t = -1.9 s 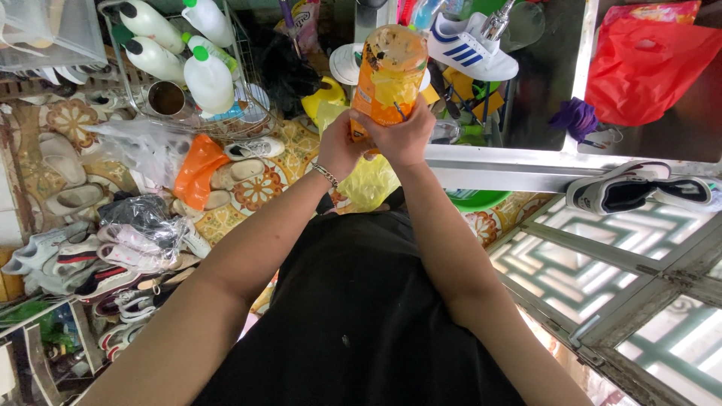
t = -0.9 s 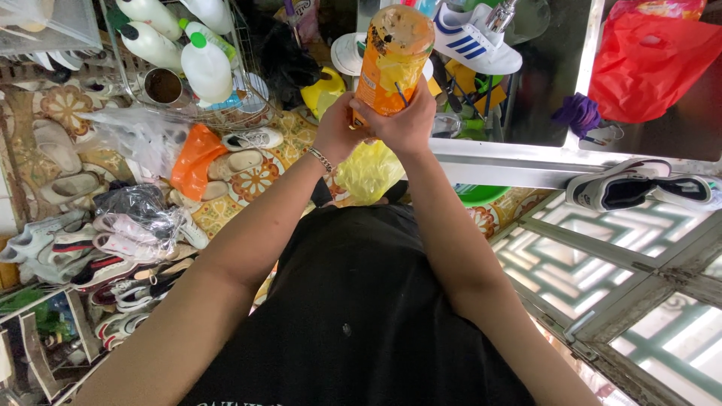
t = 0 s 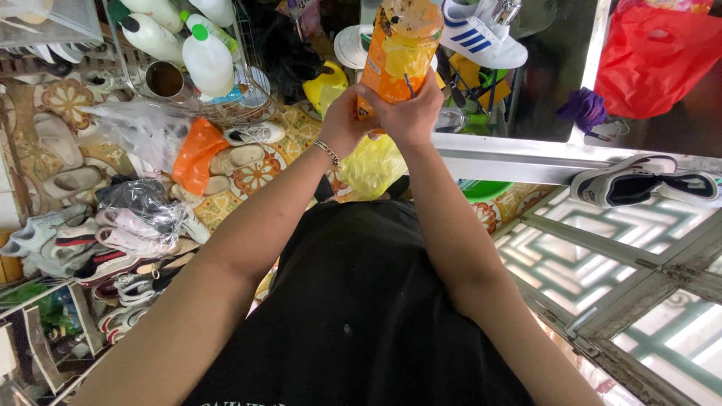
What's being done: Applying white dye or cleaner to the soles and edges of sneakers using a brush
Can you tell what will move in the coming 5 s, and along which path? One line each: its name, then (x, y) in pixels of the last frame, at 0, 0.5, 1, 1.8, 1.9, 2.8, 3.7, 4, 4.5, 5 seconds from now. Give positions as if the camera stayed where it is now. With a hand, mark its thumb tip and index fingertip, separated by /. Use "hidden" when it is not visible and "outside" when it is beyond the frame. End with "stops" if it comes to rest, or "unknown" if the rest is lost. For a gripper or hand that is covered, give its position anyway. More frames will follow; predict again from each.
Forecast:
orange plastic bottle: (398, 58) (398, 54) (399, 53) (397, 57) (397, 58) (428, 49) (490, 85) (530, 110) (529, 113) (507, 110)
thin blue paintbrush: (408, 85) (407, 83) (408, 83) (410, 81) (411, 81) (445, 52) (507, 143) (522, 164) (528, 146) (535, 127)
white sneaker with green lining: (351, 47) (351, 47) (351, 47) (351, 47) (351, 47) (351, 47) (351, 47) (351, 47) (351, 47) outside
left hand: (386, 117)/(376, 97) (385, 113)/(375, 94) (386, 111)/(376, 98) (387, 113)/(379, 90) (388, 113)/(379, 93) (367, 93)/(364, 66) (343, 158)/(332, 152) (350, 148)/(324, 141) (380, 71)/(374, 53) (364, 73)/(365, 30)
right hand: (360, 84)/(405, 63) (360, 81)/(401, 61) (360, 80)/(403, 60) (360, 75)/(402, 58) (361, 75)/(404, 56) (393, 60)/(423, 58) (453, 100)/(491, 94) (540, 80)/(527, 106) (512, 102)/(533, 110) (506, 98)/(537, 102)

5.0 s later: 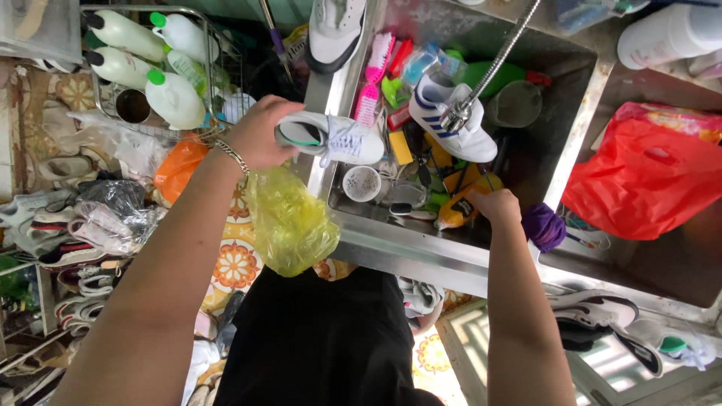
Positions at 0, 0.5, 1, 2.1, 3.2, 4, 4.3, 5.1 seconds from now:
thin blue paintbrush: (461, 246) (469, 228) hidden (346, 247) (357, 238) (372, 258) (364, 281) (274, 339)
white sneaker with green lining: (331, 139) (285, 151) outside (178, 238) (166, 232) outside outside outside
left hand: (295, 150)/(303, 107) (307, 161)/(290, 130) (269, 248)/(261, 218) (238, 263)/(238, 247) (270, 251)/(265, 228) (251, 250)/(238, 227) (242, 241)/(224, 222) (212, 244)/(189, 227)
right hand: (467, 188)/(504, 197) (436, 221)/(444, 213) (283, 262)/(310, 204) (344, 232)/(338, 241) (354, 227)/(357, 235) (376, 249)/(375, 255) (373, 283)/(379, 290) (261, 327)/(276, 348)

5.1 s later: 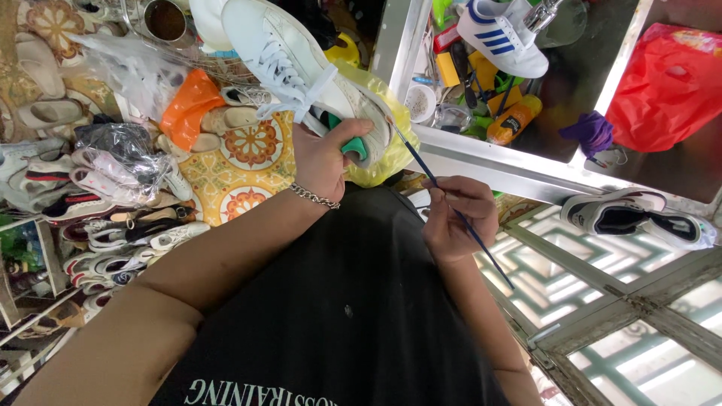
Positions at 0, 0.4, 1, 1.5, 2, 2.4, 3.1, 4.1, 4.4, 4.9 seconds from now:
thin blue paintbrush: (447, 197) (433, 209) (440, 223) (450, 229) (452, 228) (457, 229) (412, 148) (444, 144) (471, 153) (486, 178)
white sneaker with green lining: (305, 81) (298, 82) (301, 92) (300, 90) (295, 87) (296, 88) (310, 114) (334, 110) (322, 108) (333, 87)
left hand: (377, 116)/(340, 106) (366, 108)/(327, 103) (360, 115)/(329, 113) (356, 116)/(327, 108) (357, 126)/(328, 111) (364, 130)/(335, 99) (339, 153)/(327, 128) (357, 159)/(348, 131) (357, 159)/(341, 130) (366, 148)/(340, 92)
right hand: (433, 187)/(447, 206) (417, 191)/(429, 215) (425, 207)/(437, 227) (429, 213)/(444, 231) (436, 213)/(452, 233) (440, 213)/(454, 230) (399, 134)/(404, 139) (445, 138)/(448, 140) (467, 144)/(472, 146) (499, 174)/(507, 182)

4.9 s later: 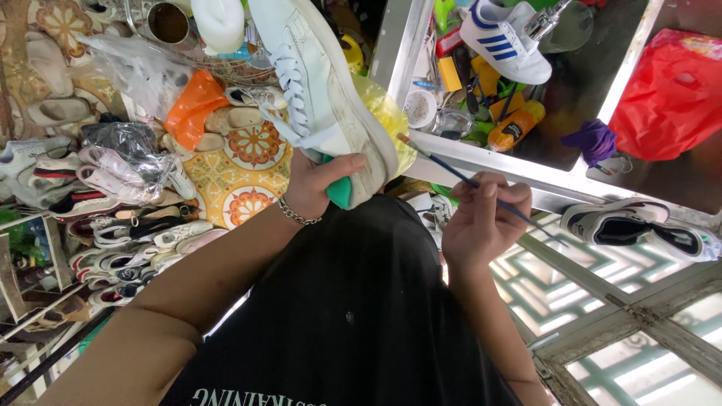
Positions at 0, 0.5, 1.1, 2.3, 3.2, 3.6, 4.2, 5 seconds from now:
thin blue paintbrush: (479, 189) (475, 218) (493, 248) (412, 228) (483, 208) (551, 244) (595, 269) (583, 329)
white sneaker with green lining: (327, 96) (334, 104) (337, 112) (357, 123) (458, 130) (567, 166) (642, 89) (715, 239)
white sneaker with green lining: (708, 246) (708, 246) (708, 246) (708, 246) (708, 246) (708, 246) (681, 236) (618, 310)
left hand: (359, 157)/(335, 101) (368, 169)/(357, 127) (375, 182)/(370, 148) (382, 201)/(379, 144) (455, 207)/(445, 159) (532, 207)/(539, 159) (629, 107)/(603, 88) (703, 240)/(684, 227)
right hand: (492, 187)/(500, 195) (475, 209)/(483, 224) (491, 236)/(497, 251) (404, 241)/(401, 175) (439, 236)/(517, 160) (535, 231)/(612, 194) (664, 237)/(641, 252) (581, 311)/(588, 335)

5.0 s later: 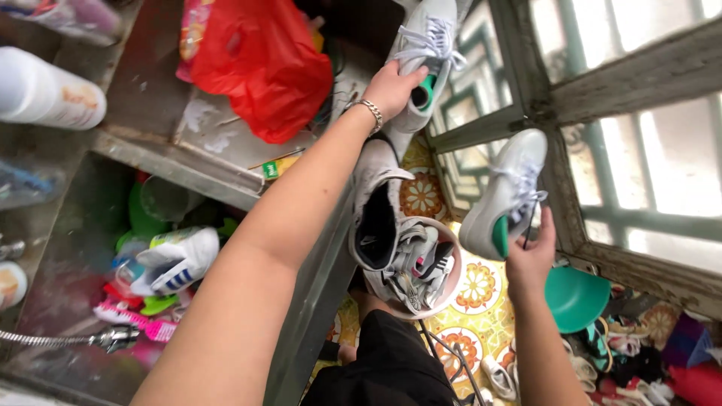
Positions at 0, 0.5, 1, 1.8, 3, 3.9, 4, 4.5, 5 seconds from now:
thin blue paintbrush: (530, 226) (529, 257) (423, 374) outside outside outside outside outside outside
white sneaker with green lining: (424, 59) (417, 74) stops
white sneaker with green lining: (505, 194) (496, 206) (293, 390) outside outside outside outside outside outside
left hand: (426, 68)/(414, 66) (397, 85)/(391, 80) outside/(246, 340) outside outside outside outside outside outside
right hand: (502, 229)/(544, 208) (494, 256)/(543, 217) outside/(334, 290) outside outside outside outside outside/(244, 405) outside

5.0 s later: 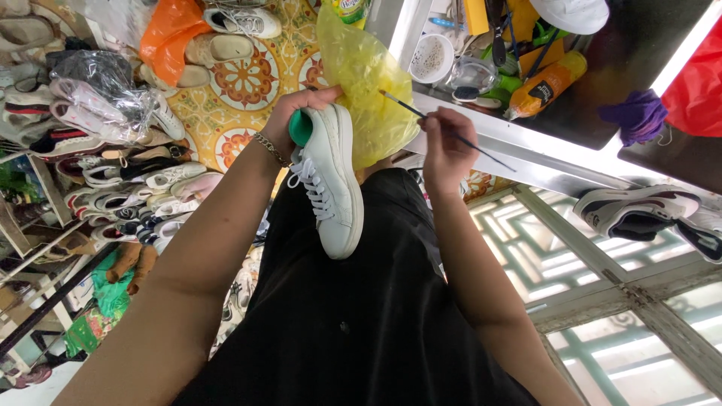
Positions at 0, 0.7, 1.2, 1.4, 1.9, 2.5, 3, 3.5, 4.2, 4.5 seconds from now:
thin blue paintbrush: (447, 131) (434, 129) (448, 123) (467, 129) (520, 154) (506, 253) (489, 298) (448, 296) (439, 315) (426, 321)
white sneaker with green lining: (328, 180) (330, 181) (332, 178) (331, 176) (322, 180) (350, 235) (358, 241) (358, 239) (359, 241) (350, 232)
left hand: (328, 100)/(341, 81) (341, 96)/(350, 81) (336, 97)/(344, 80) (326, 93)/(331, 66) (340, 117)/(325, 68) (382, 204)/(359, 114) (391, 196)/(359, 139) (384, 194)/(332, 148) (386, 194)/(333, 146) (375, 186)/(316, 131)
right hand: (428, 117)/(440, 110) (415, 116)/(419, 107) (451, 117)/(457, 105) (473, 125)/(479, 112) (539, 155)/(547, 138) (526, 264)/(496, 246) (490, 290)/(512, 298) (439, 275)/(451, 286) (425, 282)/(435, 302) (414, 277)/(424, 303)

